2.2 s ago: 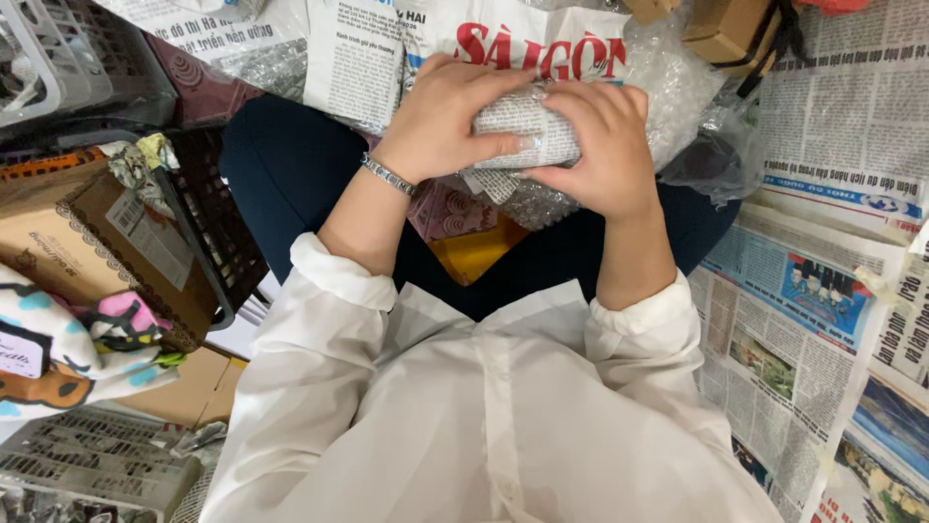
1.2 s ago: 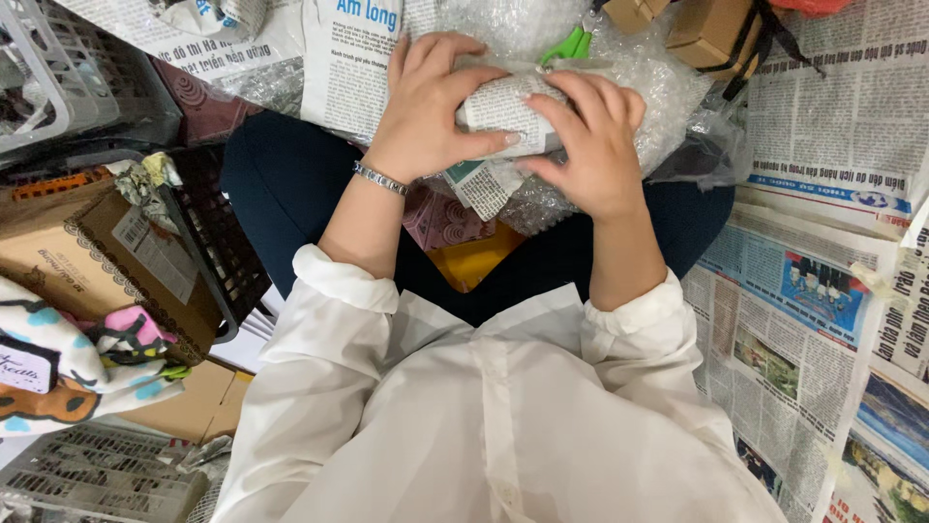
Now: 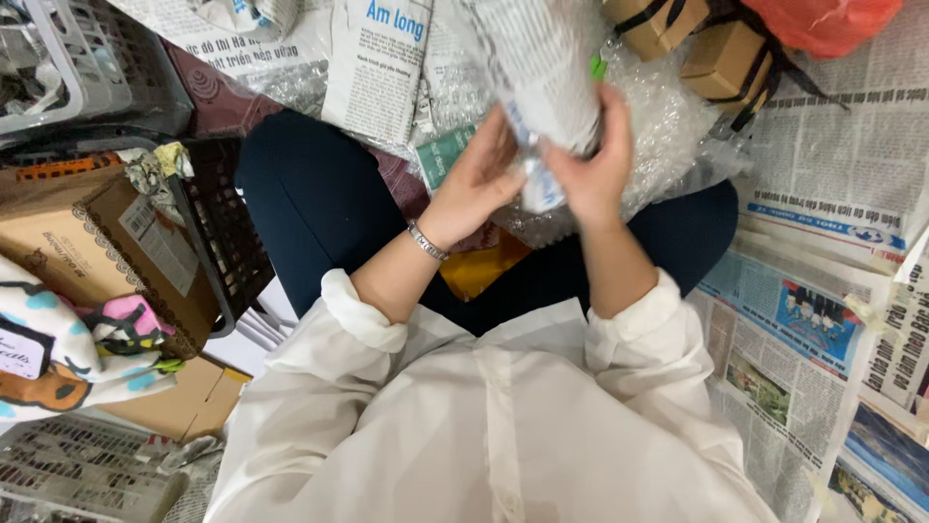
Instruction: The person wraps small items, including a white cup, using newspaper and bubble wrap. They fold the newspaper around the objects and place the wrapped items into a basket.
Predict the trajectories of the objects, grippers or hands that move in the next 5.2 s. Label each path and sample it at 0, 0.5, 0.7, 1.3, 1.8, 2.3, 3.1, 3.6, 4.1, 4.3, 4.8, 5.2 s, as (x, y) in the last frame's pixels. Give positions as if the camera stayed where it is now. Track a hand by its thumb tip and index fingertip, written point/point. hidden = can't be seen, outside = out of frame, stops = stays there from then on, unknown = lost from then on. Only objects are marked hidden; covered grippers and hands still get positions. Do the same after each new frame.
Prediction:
newspaper-wrapped cylindrical item: (549, 90) (527, 152) (519, 159) (506, 126) (520, 139) (521, 142) (534, 145) (529, 140) (517, 140) (514, 140) (534, 178) (520, 149)
left hand: (525, 169)/(507, 97) (520, 202)/(495, 107) (525, 196)/(503, 113) (522, 171)/(489, 90) (521, 171)/(511, 95) (528, 170)/(518, 98) (527, 163)/(536, 106) (526, 174)/(523, 94) (521, 167)/(514, 95) (521, 170)/(516, 95) (534, 184)/(559, 185) (485, 147)/(515, 130)
right hand: (535, 144)/(591, 82) (548, 207)/(581, 150) (520, 221)/(553, 181) (526, 187)/(534, 163) (546, 140)/(551, 155) (518, 178)/(521, 166) (516, 174)/(511, 150) (605, 147)/(617, 111) (528, 155)/(545, 88) (541, 151)/(546, 92) (607, 165)/(555, 113) (534, 202)/(538, 116)

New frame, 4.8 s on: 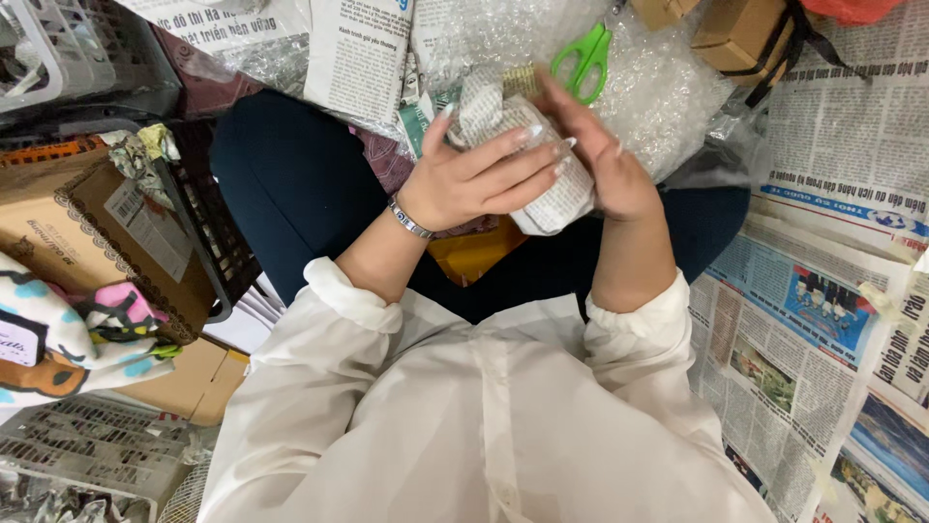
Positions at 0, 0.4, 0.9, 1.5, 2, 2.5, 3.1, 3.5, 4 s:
newspaper-wrapped cylindrical item: (528, 160) (514, 127) (527, 107) (518, 111) (513, 111) (507, 111) (480, 117) (480, 99) (488, 103)
left hand: (529, 167)/(554, 167) (476, 126)/(507, 107) (491, 174)/(492, 68) (523, 166)/(523, 104) (509, 149)/(504, 98) (505, 132)/(503, 73) (475, 102)/(490, 67) (434, 109)/(455, 36) (471, 145)/(464, 60)
right hand: (607, 144)/(550, 86) (530, 185)/(533, 90) (503, 172)/(552, 72) (512, 167)/(528, 77) (549, 131)/(510, 90) (518, 110)/(526, 80) (460, 145)/(481, 67) (475, 110)/(462, 64) (471, 113)/(498, 43)

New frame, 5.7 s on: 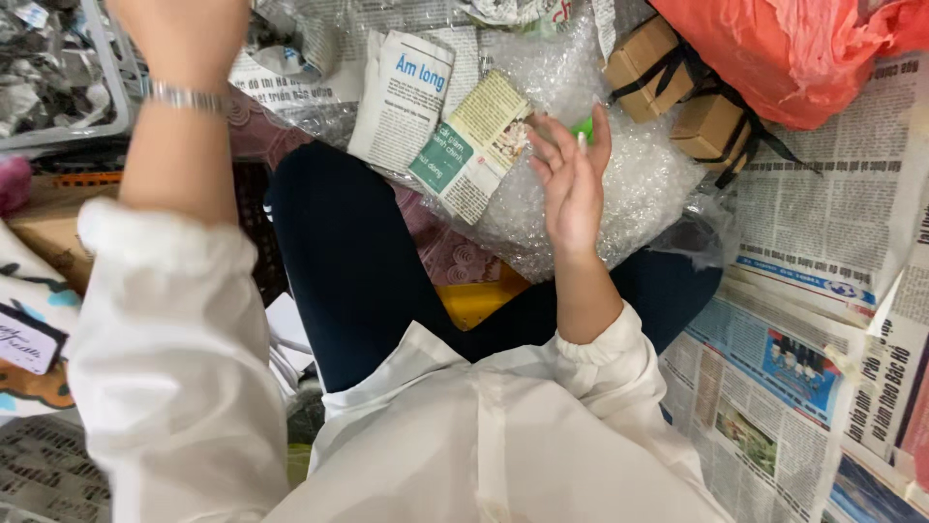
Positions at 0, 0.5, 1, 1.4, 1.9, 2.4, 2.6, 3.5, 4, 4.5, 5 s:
newspaper sheet with green and yellow panel: (473, 145) (473, 145) (473, 145) (497, 131) (529, 165) (586, 171) (550, 166) (495, 178) (518, 166) (495, 175) (494, 169)
right hand: (579, 139)/(597, 104) (553, 143)/(579, 107) (538, 200)/(542, 162) (559, 177)/(562, 152) (520, 191)/(562, 133) (618, 171)/(620, 136) (574, 179)/(580, 139) (559, 206)/(558, 158) (615, 157)/(618, 143) (561, 201)/(558, 183) (602, 120)/(603, 83)

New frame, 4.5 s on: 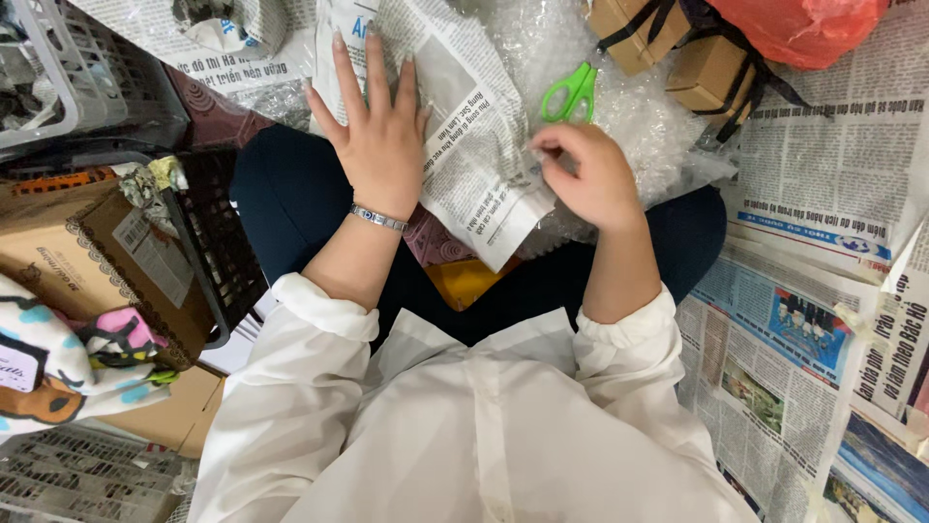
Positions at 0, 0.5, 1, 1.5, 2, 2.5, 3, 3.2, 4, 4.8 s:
newspaper sheet with green and yellow panel: (464, 134) (463, 127) (452, 111) (424, 113) stops
small newspaper scrap with red print: outside outside outside outside outside (501, 110) (483, 134) (484, 118) (472, 128) hidden
left hand: (418, 105)/(404, 63) (441, 129)/(456, 85) (492, 170)/(481, 71) (493, 172)/(488, 83) (491, 168)/(488, 81) (480, 156)/(502, 102) (492, 176)/(491, 128) (481, 151)/(483, 127) (472, 138)/(480, 128) (469, 158)/(483, 111)
right hand: (546, 159)/(541, 140) (585, 63)/(584, 20) (584, 80)/(585, 58) (576, 36)/outside (532, 93)/(544, 21) (495, 195)/(477, 164) (510, 159)/(493, 148) (551, 129)/(528, 109) (473, 165)/(482, 109) (452, 145)/(449, 55)

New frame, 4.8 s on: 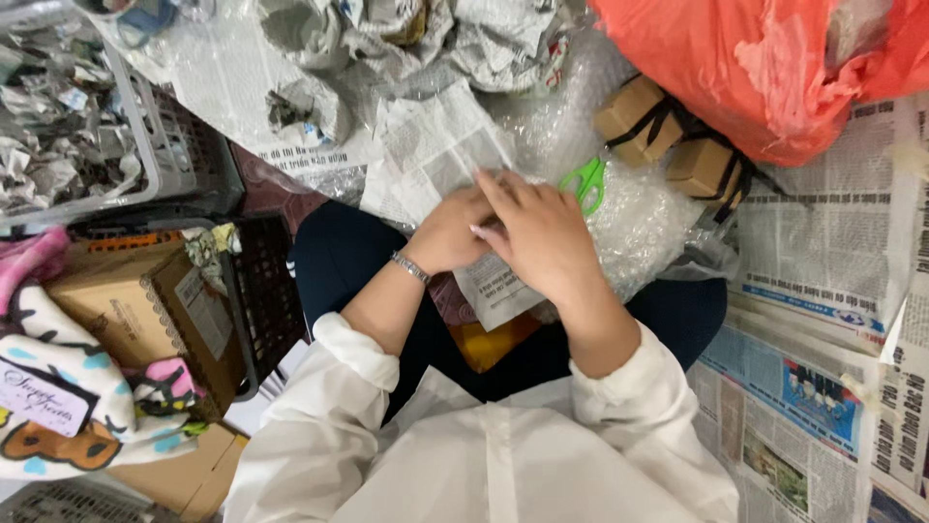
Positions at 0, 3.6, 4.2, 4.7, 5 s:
right hand: (486, 227)/(489, 159) (549, 213)/(576, 177) (535, 228)/(548, 208) (556, 223)/(553, 219) (563, 217)/(563, 209)

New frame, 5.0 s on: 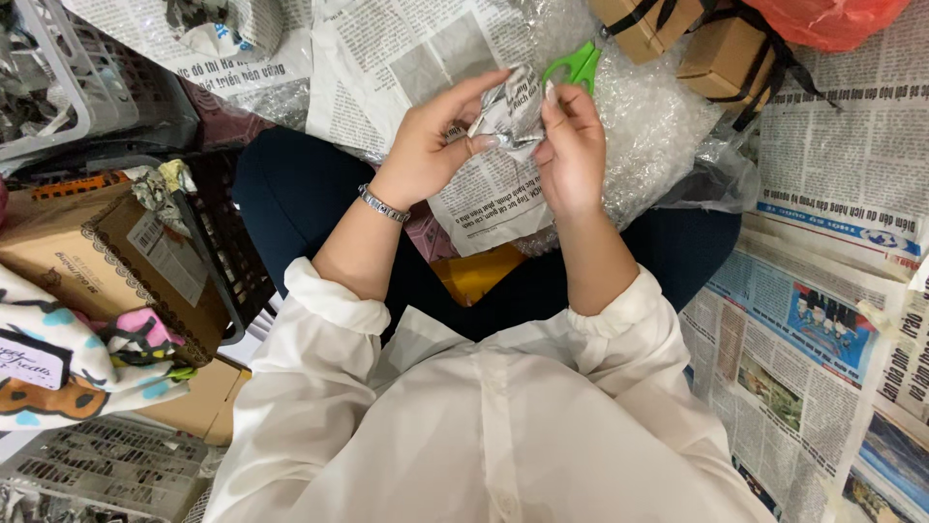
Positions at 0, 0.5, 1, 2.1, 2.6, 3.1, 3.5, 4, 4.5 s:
crumpled newspaper piece with blue mark: (511, 112) (490, 133) (504, 99) (480, 128) (545, 98) (536, 105) (548, 94) (531, 100) (484, 99)
left hand: (494, 146)/(500, 74) (476, 111)/(472, 99) (476, 110)/(485, 67) (468, 101)/(444, 123) (466, 98)/(462, 113) (502, 141)/(510, 90) (516, 173)/(521, 102) (477, 110)/(486, 98) (377, 73)/(390, 47)
right hand: (553, 105)/(552, 95) (471, 184)/(520, 72) (499, 141)/(540, 63) (475, 177)/(510, 82) (611, 90)/(578, 69) (604, 93)/(565, 78) (617, 94)/(578, 64) (568, 121)/(564, 83) (544, 110)/(544, 91)

